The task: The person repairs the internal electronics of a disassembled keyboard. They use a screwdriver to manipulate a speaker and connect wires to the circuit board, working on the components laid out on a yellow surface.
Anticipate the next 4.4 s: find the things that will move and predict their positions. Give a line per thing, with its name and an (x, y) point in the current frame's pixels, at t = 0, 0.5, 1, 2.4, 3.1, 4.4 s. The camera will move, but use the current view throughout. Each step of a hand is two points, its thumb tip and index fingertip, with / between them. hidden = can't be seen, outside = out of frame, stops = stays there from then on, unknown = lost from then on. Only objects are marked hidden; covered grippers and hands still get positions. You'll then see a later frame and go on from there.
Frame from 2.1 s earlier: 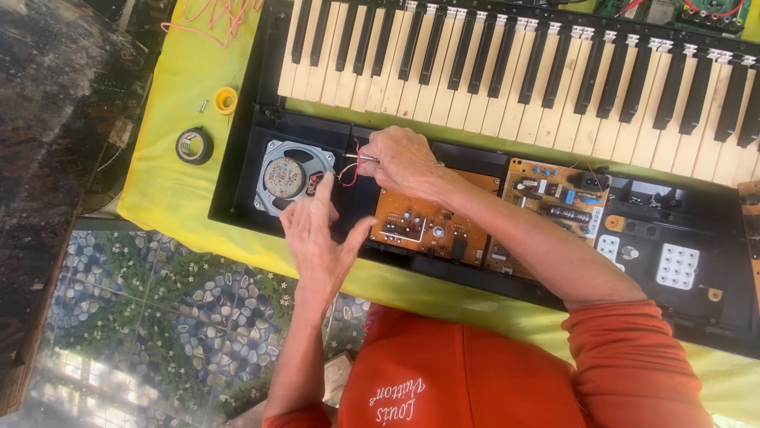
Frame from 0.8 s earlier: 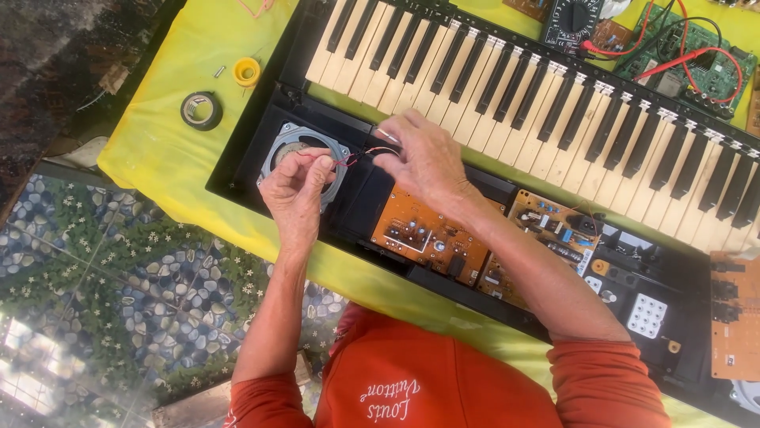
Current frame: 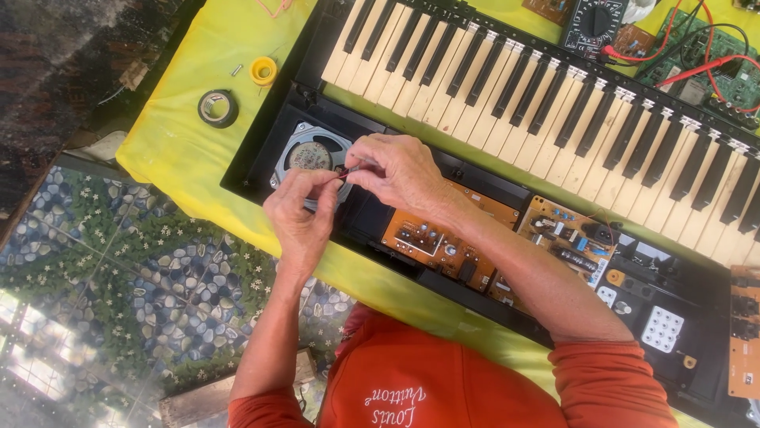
slim metal screwdriver with clear handle: (359, 169) (356, 159) (341, 174) (432, 213) (443, 236) (292, 93)
left hand: (339, 179)/(338, 178) (326, 194)/(327, 196) (332, 197)/(333, 196) (338, 202)/(337, 192) (418, 241)/(421, 236) (307, 118)/(304, 115)
right hand: (347, 175)/(351, 167) (351, 172)/(357, 173) (344, 178)/(349, 169) (426, 221)/(421, 220) (450, 248)/(456, 233) (282, 102)/(293, 92)

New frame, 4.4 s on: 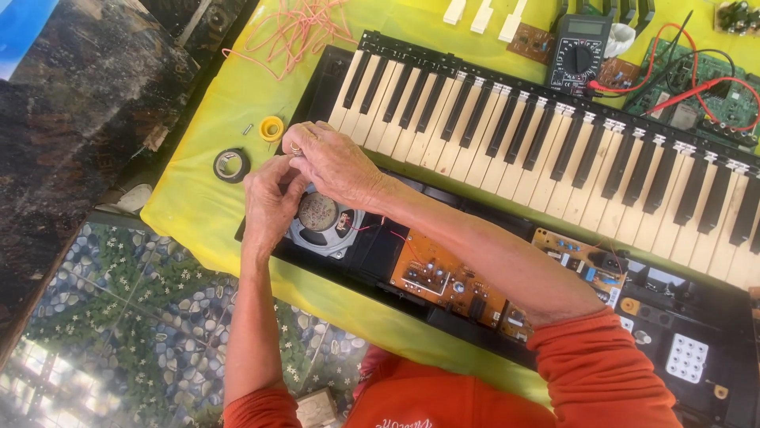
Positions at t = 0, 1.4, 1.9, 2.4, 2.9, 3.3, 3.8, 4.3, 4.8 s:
slim metal screwdriver with clear handle: (296, 155) (282, 149) (282, 152) (269, 160) (262, 168) (271, 166) (291, 158) (343, 142) (415, 137)
left hand: (311, 173)/(309, 170) (304, 165)/(299, 172) (299, 165)/(300, 170) (295, 163)/(291, 178) (296, 161)/(286, 177) (300, 162)/(288, 174) (315, 163)/(303, 177) (311, 178)/(303, 180) (321, 168)/(320, 167)
right hand: (287, 164)/(296, 154) (272, 160)/(270, 154) (286, 151)/(286, 150) (279, 164)/(268, 155) (259, 161)/(263, 154) (267, 161)/(276, 149) (299, 160)/(297, 151) (341, 133)/(346, 130) (424, 125)/(429, 127)

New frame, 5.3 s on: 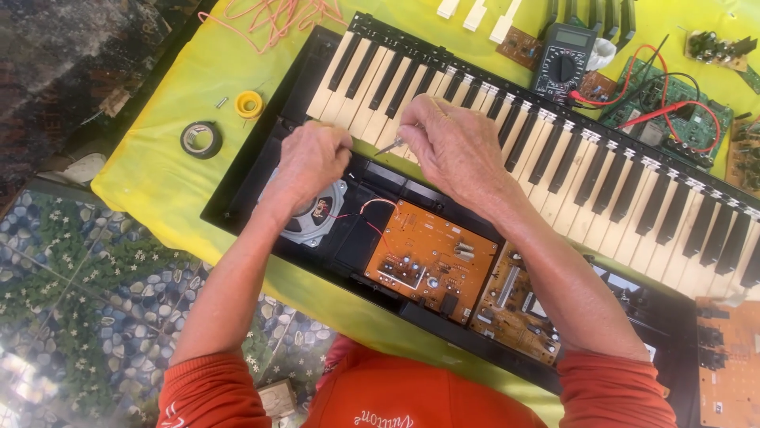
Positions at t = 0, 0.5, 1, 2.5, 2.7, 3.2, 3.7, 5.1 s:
slim metal screwdriver with clear handle: (400, 141) (273, 184) (238, 204) (204, 186) (216, 202) (214, 196) (213, 210) (320, 120)
left hand: (343, 154)/(353, 160) (282, 203)/(279, 212) (252, 209)/(249, 220) (254, 205)/(245, 211) (254, 203)/(244, 208) (242, 208)/(235, 216) (254, 216)/(246, 224) (311, 177)/(311, 174)
right hand: (410, 130)/(415, 131) (277, 189)/(279, 186) (238, 210)/(238, 201) (205, 193)/(172, 168) (216, 199)/(216, 191) (228, 196)/(213, 185) (221, 215)/(207, 210) (342, 100)/(335, 90)

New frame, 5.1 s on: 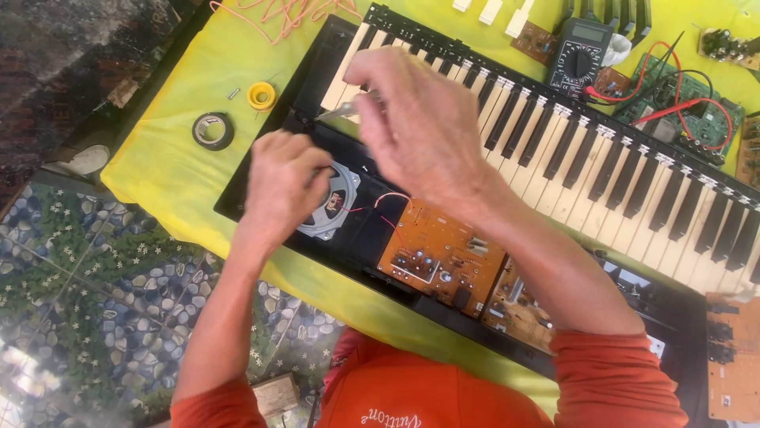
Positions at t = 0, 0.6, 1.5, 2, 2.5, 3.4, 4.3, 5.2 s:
slim metal screwdriver with clear handle: (348, 108) (370, 181) (318, 219) (307, 222) (305, 229) (298, 218) (304, 222) (302, 222)
left hand: (328, 168)/(328, 165) (320, 180)/(333, 172) (326, 230)/(326, 230) (323, 232)/(321, 243) (329, 233)/(321, 242) (330, 223)/(316, 235) (331, 234)/(321, 246) (336, 228)/(327, 230)
right hand: (371, 88)/(366, 77) (389, 158)/(382, 154) (318, 226)/(324, 216) (300, 234)/(306, 216) (300, 232)/(308, 217) (280, 208)/(277, 226) (291, 237)/(287, 227) (305, 227)/(310, 224)

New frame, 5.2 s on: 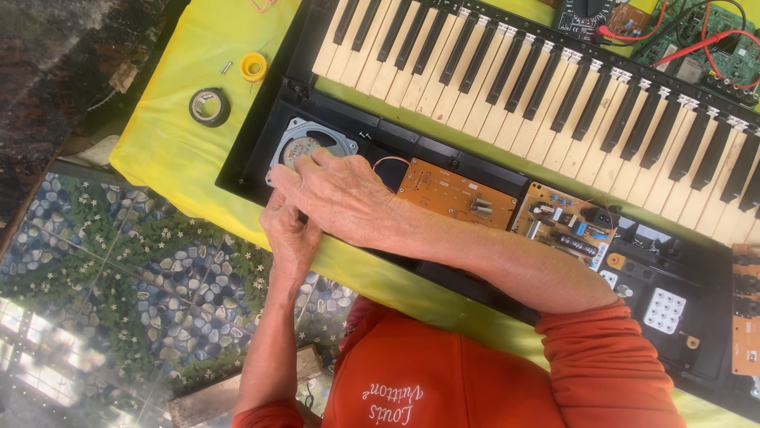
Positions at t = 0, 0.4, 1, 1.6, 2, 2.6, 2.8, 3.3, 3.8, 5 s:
slim metal screwdriver with clear handle: (293, 190) (298, 191) (308, 180) (414, 131) (442, 118) (366, 130) (361, 131) (358, 130) (357, 113) (335, 114)
left hand: (332, 196)/(323, 199) (336, 196)/(325, 198) (330, 202)/(329, 200) (331, 207)/(328, 208) (357, 134)/(355, 125) (348, 143)/(356, 141) (357, 142)/(361, 145) (358, 142)/(359, 150) (367, 140)/(343, 148) (354, 137)/(341, 141)
right hand: (297, 195)/(301, 191) (296, 196)/(302, 192) (301, 189)/(308, 174) (417, 123)/(421, 105) (451, 89)/(463, 91) (369, 128)/(370, 115) (361, 132)/(364, 120) (360, 134)/(364, 127) (348, 125)/(344, 82) (340, 124)/(336, 113)

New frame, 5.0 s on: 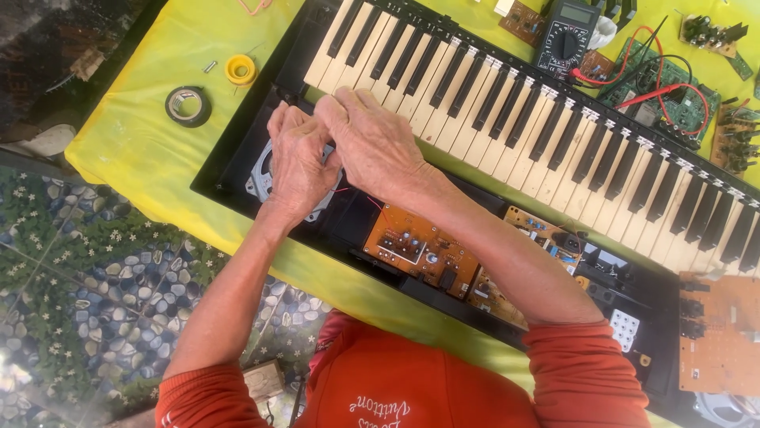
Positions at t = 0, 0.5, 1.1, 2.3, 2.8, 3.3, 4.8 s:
slim metal screwdriver with clear handle: (331, 126) (333, 128) (337, 126) (517, 156) (517, 181) (506, 191) (357, 141)
left hand: (345, 149)/(332, 152) (338, 152)/(330, 159) (341, 164)/(334, 157) (300, 180)/(302, 150) (304, 199)/(295, 141) (307, 199)/(307, 131) (272, 186)/(264, 178)
right hand: (335, 136)/(333, 125) (323, 133)/(339, 119) (342, 129)/(345, 118) (542, 139)/(545, 126) (534, 172)/(533, 152) (524, 181)/(524, 163) (378, 127)/(373, 130)

